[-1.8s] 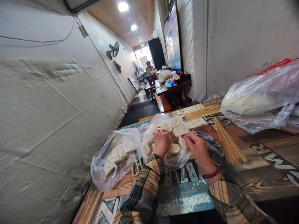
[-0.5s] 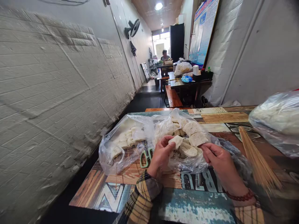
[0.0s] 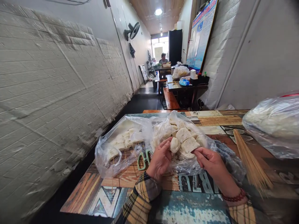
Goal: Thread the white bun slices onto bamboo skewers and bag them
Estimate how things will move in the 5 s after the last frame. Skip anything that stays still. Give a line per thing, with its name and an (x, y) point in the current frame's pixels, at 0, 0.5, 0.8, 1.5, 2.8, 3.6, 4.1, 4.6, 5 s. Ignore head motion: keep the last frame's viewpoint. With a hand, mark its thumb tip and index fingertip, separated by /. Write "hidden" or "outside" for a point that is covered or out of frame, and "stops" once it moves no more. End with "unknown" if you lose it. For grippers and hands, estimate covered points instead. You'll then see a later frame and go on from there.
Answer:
bamboo skewer with two bun slices: (188, 141) (186, 144) (188, 146) (179, 153) (179, 153) (179, 151) (179, 152) (175, 151) (175, 151)
white bun slice: (175, 145) (173, 143) (168, 138) (164, 135) (163, 135) (167, 137) (165, 139) (161, 138) (162, 138)
left hand: (172, 142)/(173, 137) (177, 147)/(173, 141) (169, 141)/(163, 133) (160, 136)/(159, 132) (162, 137)/(159, 133) (166, 140)/(164, 135) (157, 137)/(159, 132) (159, 138)/(159, 132) (160, 138)/(160, 133)
right hand: (194, 152)/(193, 158) (193, 152)/(191, 158) (193, 155)/(192, 162) (187, 163)/(187, 170) (187, 163)/(186, 168) (186, 162)/(186, 168) (185, 164)/(185, 168) (184, 164)/(181, 164) (185, 164)/(181, 164)

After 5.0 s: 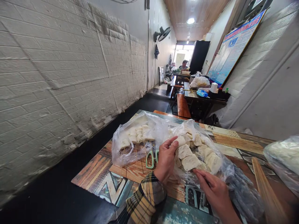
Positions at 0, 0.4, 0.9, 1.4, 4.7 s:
left hand: (179, 141)/(178, 136) (181, 142)/(180, 138) (183, 143)/(182, 139) (182, 141)/(182, 136) (197, 153)/(198, 155)
right hand: (198, 175)/(192, 173) (198, 174)/(193, 173) (199, 173)/(194, 174) (199, 170)/(196, 176) (193, 152)/(192, 148)

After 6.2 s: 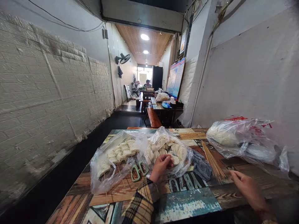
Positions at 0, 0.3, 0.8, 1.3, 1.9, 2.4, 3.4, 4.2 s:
thin bamboo skewer: (224, 164) (200, 164) (190, 157) (211, 164) (179, 148) (187, 144) (177, 153) (172, 159)
oval white bun slice: hidden hidden hidden hidden (176, 159) (173, 159) (168, 152) (167, 151)
left hand: (172, 156)/(171, 158) (167, 152)/(166, 147) (168, 155)/(170, 155) (188, 170)/(190, 176) (172, 164)/(176, 153) (174, 164)/(173, 156) (170, 152)/(165, 148) (166, 150)/(164, 149)
right hand: (231, 172)/(228, 176) (211, 172)/(205, 170) (206, 159)/(205, 163) (211, 136)/(208, 140) (180, 147)/(178, 151) (190, 143)/(186, 145) (179, 152)/(175, 156) (174, 160)/(168, 163)

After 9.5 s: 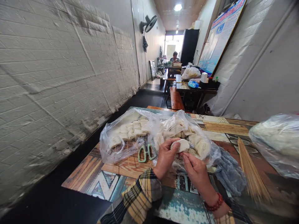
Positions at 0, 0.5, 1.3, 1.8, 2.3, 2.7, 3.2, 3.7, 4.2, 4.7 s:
thin bamboo skewer: (184, 153) (183, 153) (180, 150) (192, 145) (208, 141) (210, 142) (195, 148) (183, 155) stops
oval white bun slice: (181, 145) (181, 145) (177, 140) (190, 137) (208, 133) (210, 133) (192, 141) (180, 148) stops
white bun slice: hidden hidden hidden hidden hidden (192, 142) (178, 132) (170, 133) stops
left hand: (180, 143)/(181, 140) (177, 140)/(178, 136) (177, 137)/(179, 137) (177, 134)/(180, 131) (207, 146)/(209, 148) (198, 148)/(198, 143) (180, 134)/(177, 127) (173, 133)/(171, 128) stops
right hand: (184, 156)/(177, 155) (184, 155)/(178, 156) (183, 154)/(177, 155) (195, 148)/(187, 146) (210, 144)/(201, 141) (212, 144)/(202, 141) (196, 151)/(188, 152) (185, 158)/(178, 159) stops

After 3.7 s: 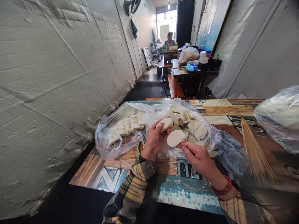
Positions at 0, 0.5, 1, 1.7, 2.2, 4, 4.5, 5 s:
white bun slice: (165, 124) (165, 124) (165, 125) (168, 125) (171, 127) (166, 128) (167, 127) (169, 127)
left hand: (167, 124)/(166, 119) (166, 125)/(166, 119) (166, 124)/(165, 119) (169, 125)/(168, 119) (172, 127)/(171, 121) (162, 125)/(165, 123) (163, 126)/(165, 122) (165, 126)/(168, 124)

